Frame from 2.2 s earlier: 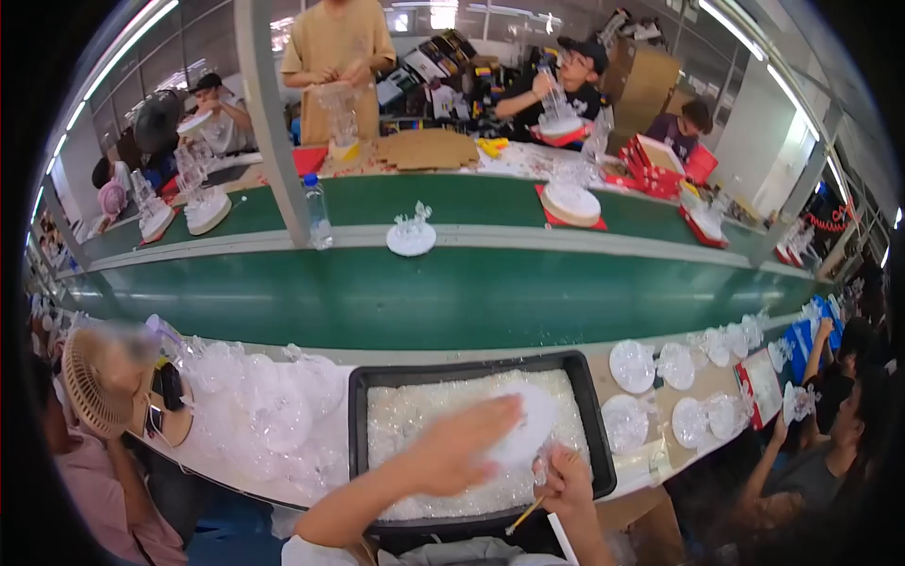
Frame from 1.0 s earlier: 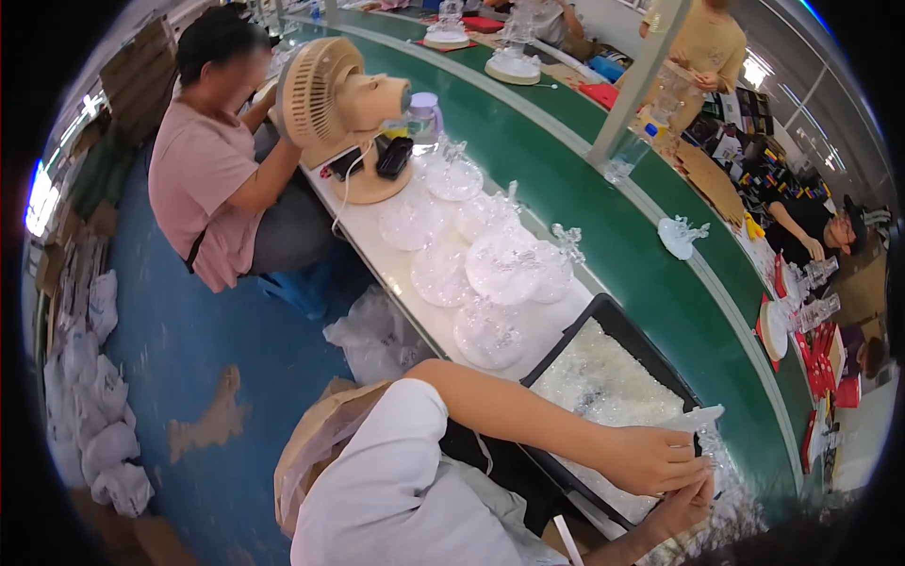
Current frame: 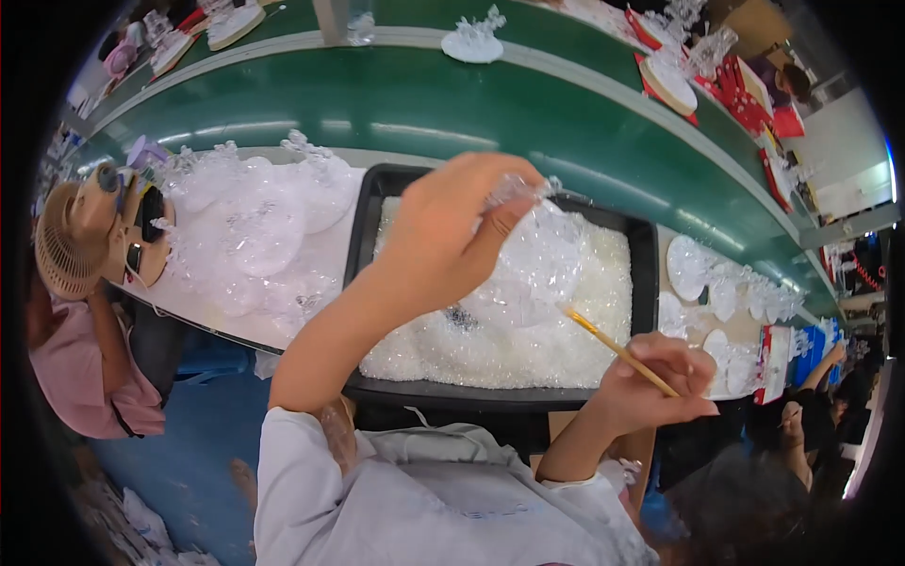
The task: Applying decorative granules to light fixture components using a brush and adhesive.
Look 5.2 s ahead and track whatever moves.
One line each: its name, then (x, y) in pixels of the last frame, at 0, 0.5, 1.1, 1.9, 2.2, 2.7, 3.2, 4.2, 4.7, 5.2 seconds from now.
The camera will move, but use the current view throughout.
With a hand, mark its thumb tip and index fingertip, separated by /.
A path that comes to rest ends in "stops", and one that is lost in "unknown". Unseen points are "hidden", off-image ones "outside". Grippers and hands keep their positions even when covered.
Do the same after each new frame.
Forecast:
thin wooden-handled brush: (622, 354) (576, 371) (536, 384) (528, 367) (556, 325) (572, 312) (587, 300) (577, 327) (574, 312) (571, 299)
clear ornament on round base: (530, 252) (543, 261) (531, 265) (539, 251) (524, 229) (502, 199) (483, 174) (544, 247) hidden hidden
left hand: (526, 201)/(529, 184) (536, 210)/(549, 189) (535, 211)/(539, 188) (533, 202)/(542, 165) (567, 212)/(561, 195) (585, 209)/(570, 184) (544, 204)/(549, 186) (546, 207)/(556, 192) (566, 219)/(549, 207) (553, 195)/(541, 177)
right hand: (715, 408)/(687, 342) (581, 391)/(611, 379) (523, 392)/(534, 387) (513, 377)/(521, 363) (572, 390)/(584, 389) (602, 322)/(608, 310) (625, 345)/(640, 337) (572, 328)/(578, 320) (584, 342)/(588, 336) (605, 353)/(621, 332)

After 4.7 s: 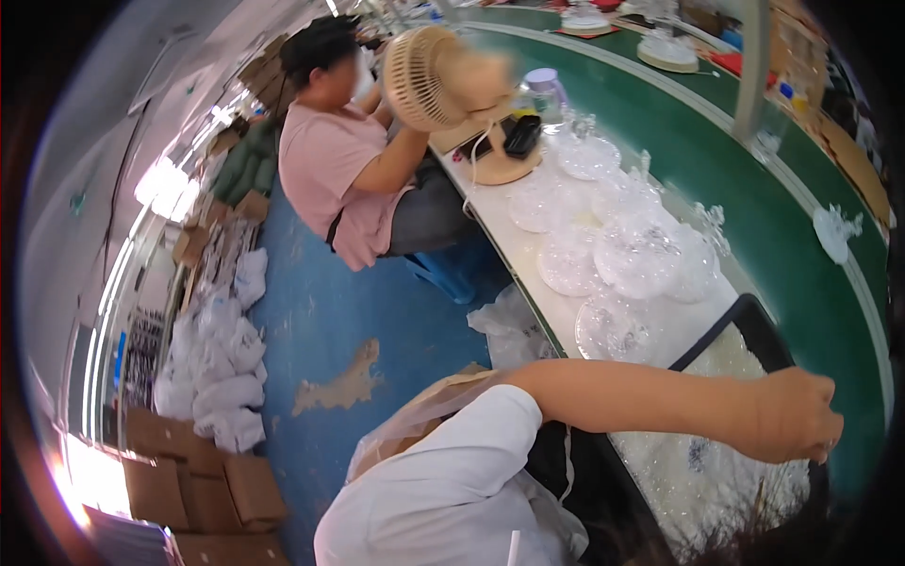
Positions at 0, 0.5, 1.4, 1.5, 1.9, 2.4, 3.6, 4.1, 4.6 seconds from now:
thin wooden-handled brush: (758, 520) (763, 510) (734, 542) (736, 540) (730, 536) (743, 527) (737, 559) (731, 563) (731, 534)
clear ornament on round base: hidden hidden (813, 450) (810, 453) (808, 447) (788, 444) (745, 477) (738, 474) (724, 478)
left hand: (807, 448)/(807, 429) (822, 425)/(826, 405) (813, 456)/(822, 418) (815, 456)/(822, 417) (826, 428)/(821, 397) (830, 399)/(823, 389) (695, 545)/(722, 511) (687, 554)/(711, 514) (677, 549)/(687, 519)
right hand: (741, 546)/(746, 545) (743, 565)/(761, 559) (716, 563)/(732, 562) (716, 558)/(732, 557) (712, 554)/(730, 556) (725, 553)/(742, 556) outside outside (711, 548)/(731, 552)

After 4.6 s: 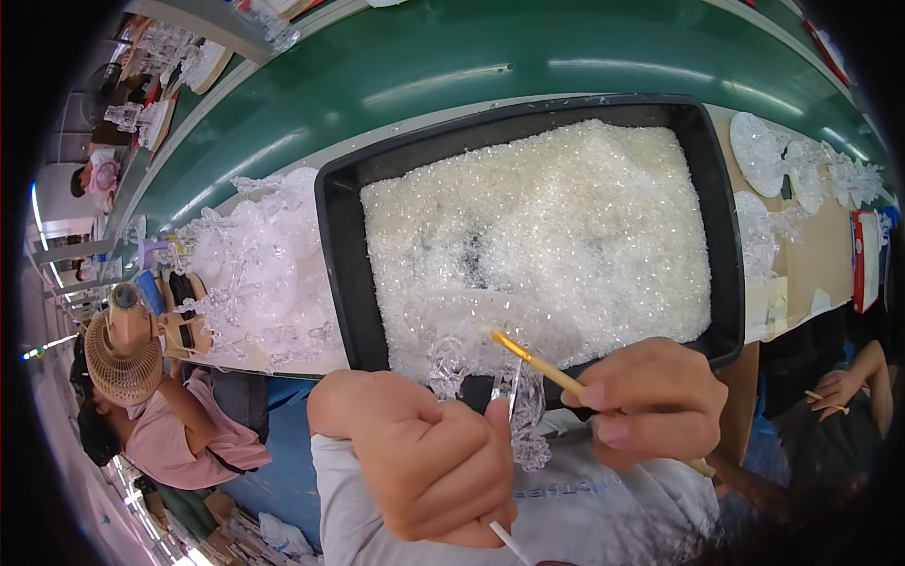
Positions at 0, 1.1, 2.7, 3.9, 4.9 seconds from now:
thin wooden-handled brush: (583, 392) (591, 384) (633, 396) (607, 399) (642, 409)
clear ornament on round base: (488, 361) (473, 316) (482, 298) (485, 300) (489, 337)
left hand: (511, 484)/(473, 462) (414, 197)/(409, 217) (341, 196)/(382, 212) (366, 227)/(378, 241) (395, 457)/(362, 421)
right hand: (576, 426)/(600, 421) (580, 434)/(603, 403) (630, 445)/(662, 419) (592, 462)/(624, 412) (653, 466)/(674, 435)

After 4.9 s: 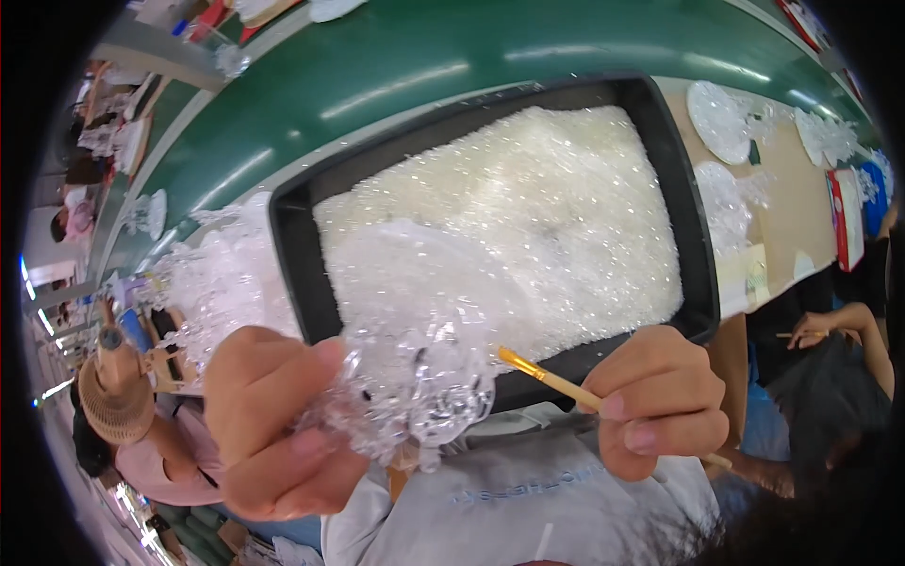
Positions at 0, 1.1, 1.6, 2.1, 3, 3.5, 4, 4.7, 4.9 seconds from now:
thin wooden-handled brush: (605, 406) hidden hidden hidden hidden hidden hidden (560, 311) (519, 297)
clear ornament on round base: (417, 347) (690, 33) stops
clear ornament on round base: (149, 214) (149, 214) (143, 191) (655, 252) (612, 259) (609, 272) (590, 276) (539, 269) (519, 275)
left hand: (343, 466)/(307, 434) (160, 161)/(157, 154) (144, 159)/(145, 156) (560, 235)/(557, 219) (504, 228)/(523, 170) (496, 328)/(513, 250) (482, 342)/(483, 275) (470, 324)/(457, 277) (479, 347)/(482, 313)
right hand: (622, 464)/(642, 431) (689, 347)/(669, 350) (650, 276)/(633, 258) (587, 278)/(593, 166) (643, 248)/(657, 242) (647, 239)/(639, 188) (625, 329)/(620, 272) (534, 299)/(555, 286) (518, 298)/(497, 268)

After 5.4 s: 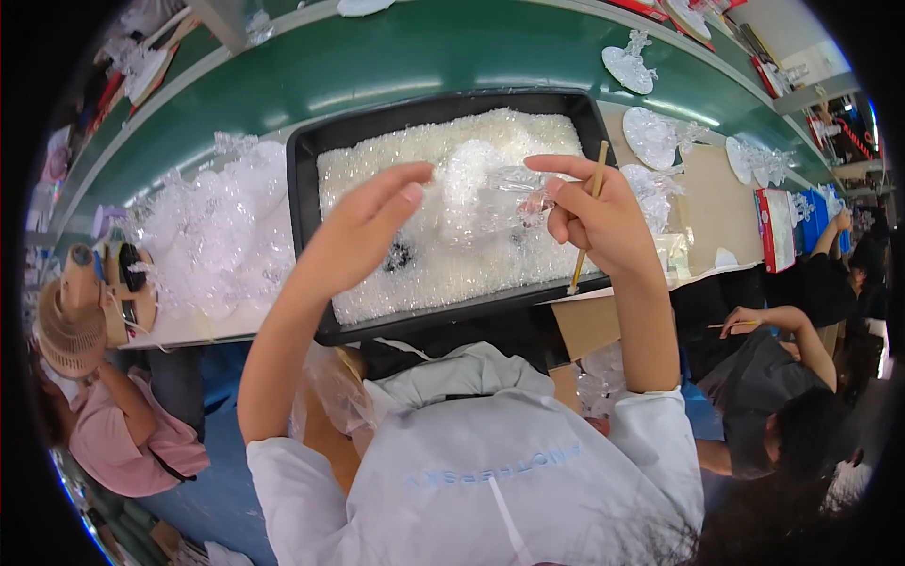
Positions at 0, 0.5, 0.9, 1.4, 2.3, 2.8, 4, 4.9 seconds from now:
thin wooden-handled brush: (588, 216) (533, 257) (534, 252) (550, 258) (507, 116) (598, 251) (548, 283) (531, 287)
clear ornament on round base: (488, 195) (457, 186) (461, 164) (454, 172) (499, 177) (469, 179) (476, 159) (486, 152)
left hand: (418, 196)/(426, 175) (390, 149)/(414, 136) (376, 154)/(402, 141) (350, 192)/(380, 152) (506, 205)/(533, 134) (458, 124)/(439, 113) (446, 143)/(423, 123) (461, 213)/(423, 195)
right hand: (549, 182)/(527, 166) (511, 209)/(491, 191) (515, 200)/(494, 186) (519, 217)/(495, 203) (514, 169)/(499, 60) (680, 250)/(630, 211) (534, 295)/(547, 287) (504, 292)/(523, 279)

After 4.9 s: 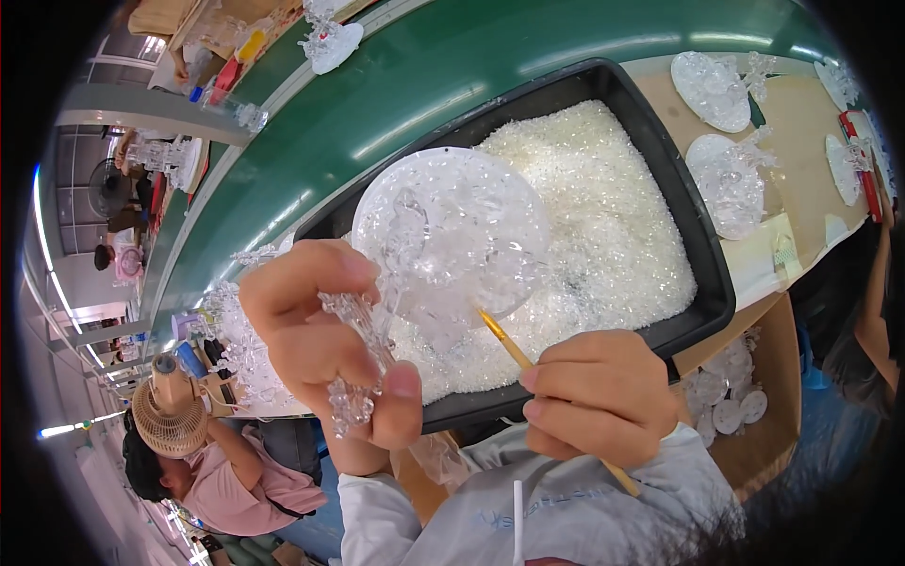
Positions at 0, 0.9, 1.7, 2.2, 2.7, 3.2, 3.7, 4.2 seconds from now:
thin wooden-handled brush: (556, 400) (589, 357) (585, 361) (561, 362) (665, 416) (598, 336) (608, 348) (637, 387)
clear ornament on round base: (438, 252) (466, 278) (470, 301) (474, 296) (463, 293) (464, 279) (445, 307) (455, 316)
left hand: (415, 361)/(360, 355) (441, 279)/(421, 272) (442, 266)/(438, 259) (444, 271)/(447, 250) (410, 241)/(409, 214) (399, 176)/(396, 161) (416, 211)/(416, 181) (419, 265)/(431, 248)
right hand: (525, 406)/(538, 400) (575, 352)/(569, 343) (570, 359)/(561, 350) (540, 355)/(529, 352) (713, 457)/(715, 440) (561, 346)/(566, 321) (636, 362)/(633, 345) (679, 414)/(677, 356)

